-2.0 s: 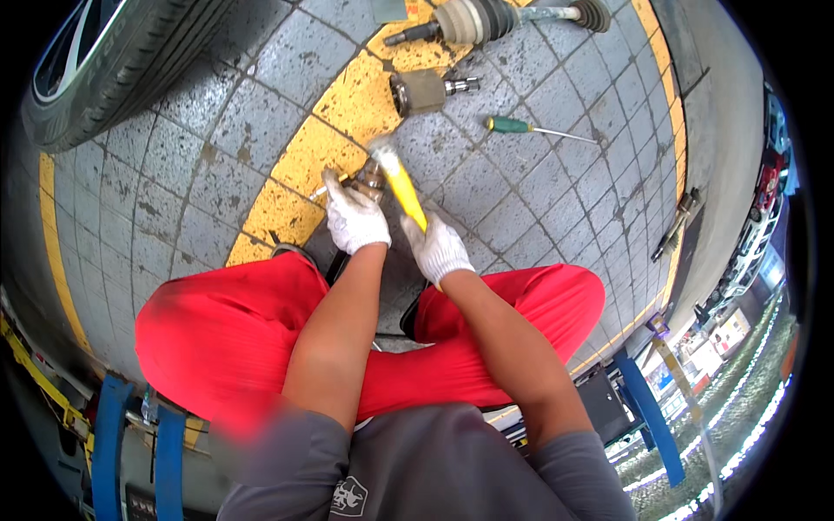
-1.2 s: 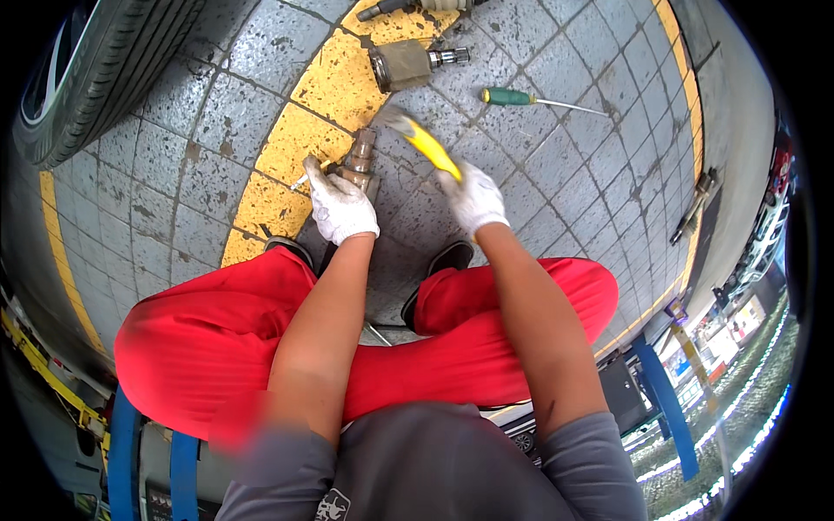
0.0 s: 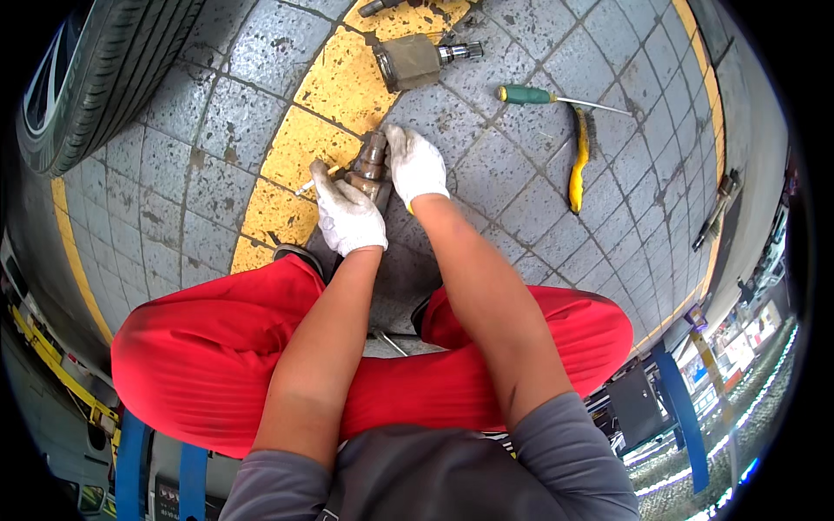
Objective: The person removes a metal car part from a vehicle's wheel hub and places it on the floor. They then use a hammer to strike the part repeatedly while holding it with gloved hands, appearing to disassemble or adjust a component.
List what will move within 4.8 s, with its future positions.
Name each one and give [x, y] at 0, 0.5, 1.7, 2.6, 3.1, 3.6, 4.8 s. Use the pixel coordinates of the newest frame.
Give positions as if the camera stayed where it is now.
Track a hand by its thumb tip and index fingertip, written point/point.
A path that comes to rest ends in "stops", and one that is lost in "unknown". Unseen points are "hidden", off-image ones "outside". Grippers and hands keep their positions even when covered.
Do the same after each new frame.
yellow-handled wire brush: [580, 159] [580, 159] [539, 164] [518, 218] [438, 214] [441, 210] [439, 167]
black drive shaft with rusty splined end: [367, 180] [365, 180] [411, 201] [401, 254] [401, 222] [401, 222] [407, 219]
cigarette: [314, 181] [313, 180] [372, 172] [403, 148] [355, 15] [233, 53] [340, 175]
left hand: [340, 182]/[315, 163] [339, 179]/[314, 162] [425, 205]/[386, 159] [444, 191]/[419, 139] [442, 67]/outside [324, 84]/[259, 5] [387, 193]/[348, 164]
right hand: [377, 137]/[392, 146] [426, 126]/[429, 131] [522, 177]/[524, 174] [501, 238]/[509, 234] [437, 232]/[449, 226] [439, 232]/[458, 230] [435, 192]/[449, 190]

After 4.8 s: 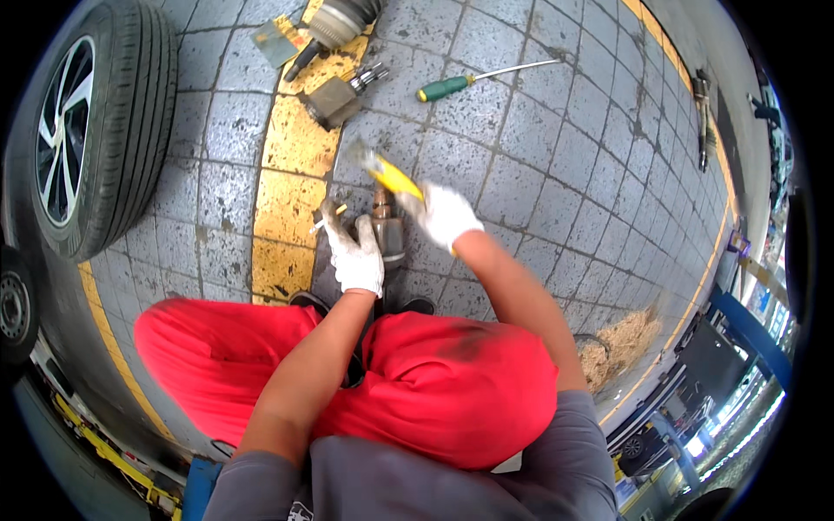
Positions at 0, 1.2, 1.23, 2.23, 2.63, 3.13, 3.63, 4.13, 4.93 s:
yellow-handled wire brush: [395, 180] [431, 206] [438, 199] [426, 203] [404, 199] [408, 210] [417, 160] [415, 184] [415, 193]
black drive shaft with rusty splined end: [387, 237] [393, 233] [391, 234] [399, 232] [395, 223] stops
cigarette: [325, 220] [333, 226] [328, 226] [550, 440] stops
left hand: [363, 220]/[323, 205] [366, 220]/[330, 210] [365, 218]/[328, 208] [398, 223]/[368, 193] [408, 231]/[373, 215] [411, 232]/[376, 217] [418, 234]/[385, 215] [409, 229]/[387, 217] [411, 232]/[379, 218]
right hand: [402, 203]/[420, 201] [435, 227]/[448, 229] [441, 219]/[453, 221] [431, 227]/[441, 223] [411, 222]/[427, 211] [416, 225]/[433, 216] [422, 189]/[442, 185] [421, 203]/[434, 193] [416, 210]/[436, 210]

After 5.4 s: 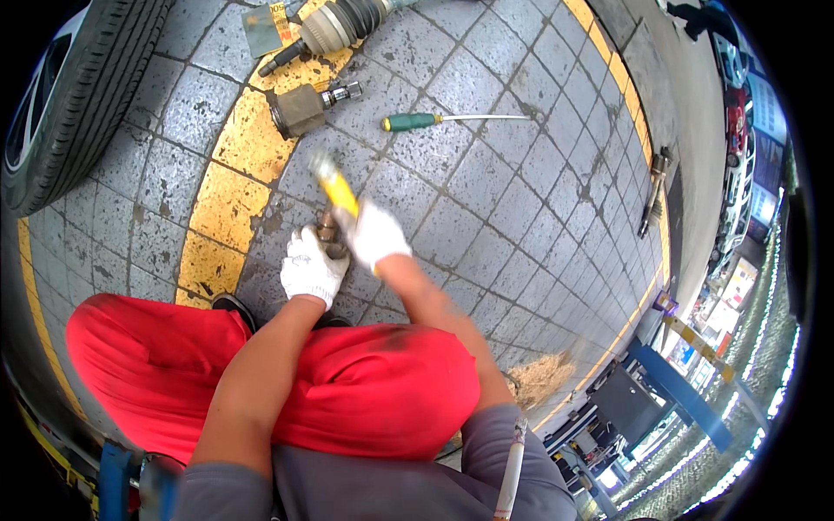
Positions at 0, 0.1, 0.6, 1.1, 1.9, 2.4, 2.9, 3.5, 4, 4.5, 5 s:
yellow-handled wire brush: [339, 190] [359, 171] [334, 227] [363, 164] [443, 293] [528, 276] [503, 171] [504, 169] [496, 168] [503, 158] [495, 169]
black drive shaft with rusty splined end: [328, 234] [328, 236] [329, 249] [330, 239] [341, 231] [361, 385] stops
cigarette: [512, 474] [512, 474] [512, 474] [512, 474] [512, 474] [512, 474] [356, 346] [179, 405] [190, 238] [364, 235] [283, 260]
left hand: [342, 250]/[312, 229] [341, 253]/[311, 231] [341, 252]/[313, 229] [348, 259]/[318, 235] [353, 257]/[326, 234] [208, 518]/outside outside [235, 504]/[183, 457] [212, 377]/[192, 289] [355, 452]/[348, 407] [315, 435]/[290, 386]
right hand: [338, 211]/[359, 210] [358, 195]/[377, 198] [338, 240]/[362, 237] [360, 187]/[380, 193] [446, 331]/[461, 316] [531, 294]/[542, 280] [514, 179]/[519, 170] [511, 170]/[521, 153] [503, 170]/[513, 155] [520, 161]/[526, 150] [498, 173]/[509, 166]

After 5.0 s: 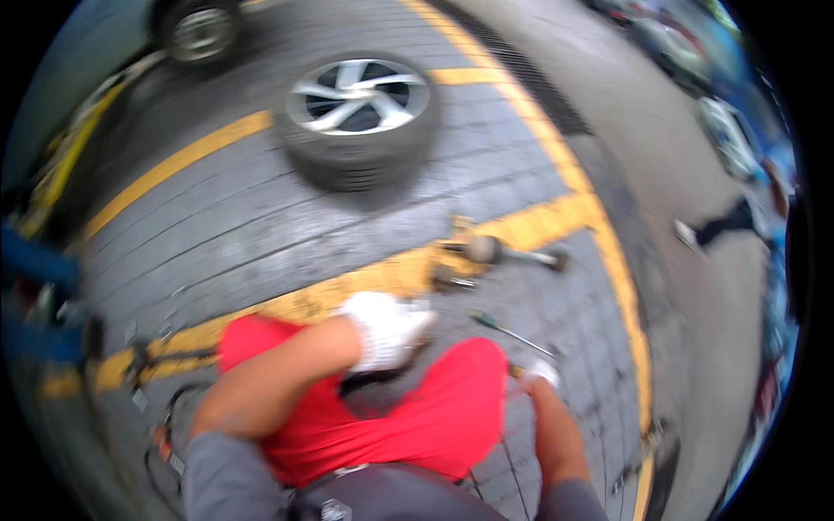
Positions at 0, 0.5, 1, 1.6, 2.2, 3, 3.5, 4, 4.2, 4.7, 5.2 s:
cigarette: [424, 310] [386, 311] [389, 304] [383, 319] [387, 324] [410, 342] [433, 351] [433, 344] [428, 344] [392, 342] [366, 321]
left hand: [409, 346]/[416, 327] [392, 346]/[416, 328] [396, 341]/[414, 319] [393, 349]/[415, 330] [396, 361]/[418, 342] [404, 370]/[419, 359] [405, 376]/[418, 369] [401, 373]/[413, 363] [398, 373]/[407, 363] [393, 374]/[415, 358] [383, 350]/[413, 343]
right hand: [517, 374]/[525, 376] [518, 383]/[520, 381] [512, 369]/[514, 368] [515, 368]/[514, 368] [518, 372]/[518, 374] [517, 372]/[527, 376] [524, 372]/[537, 377] [520, 368]/[535, 369] [522, 372]/[537, 373] [518, 362]/[524, 365] [512, 367]/[508, 368]

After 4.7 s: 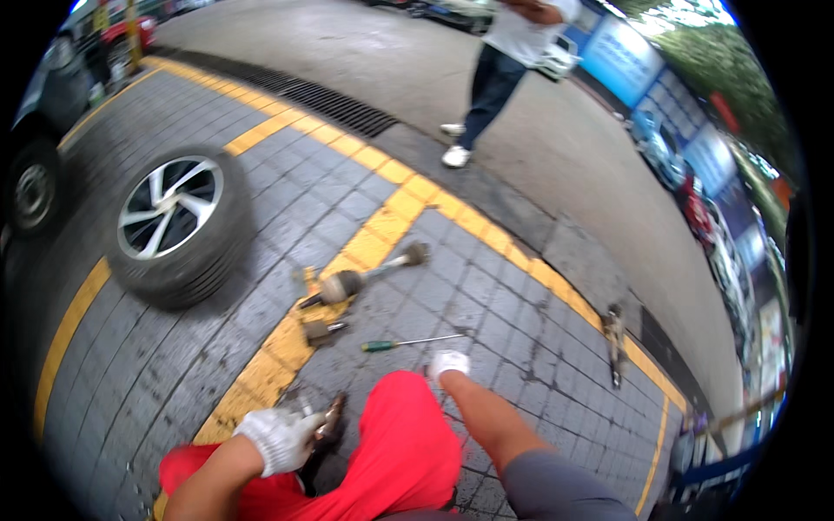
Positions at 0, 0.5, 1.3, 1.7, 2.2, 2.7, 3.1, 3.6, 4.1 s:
cigarette: [309, 412] [301, 412] [238, 345] [212, 310] [300, 401] [310, 413] [310, 411] [296, 411] [303, 408]
left hand: [310, 446]/[321, 422] [290, 430]/[312, 410] [271, 403]/[286, 388] [202, 335]/[208, 305] [292, 424]/[302, 409] [307, 445]/[317, 426] [306, 439]/[319, 424] [298, 443]/[308, 425] [302, 438]/[313, 422]

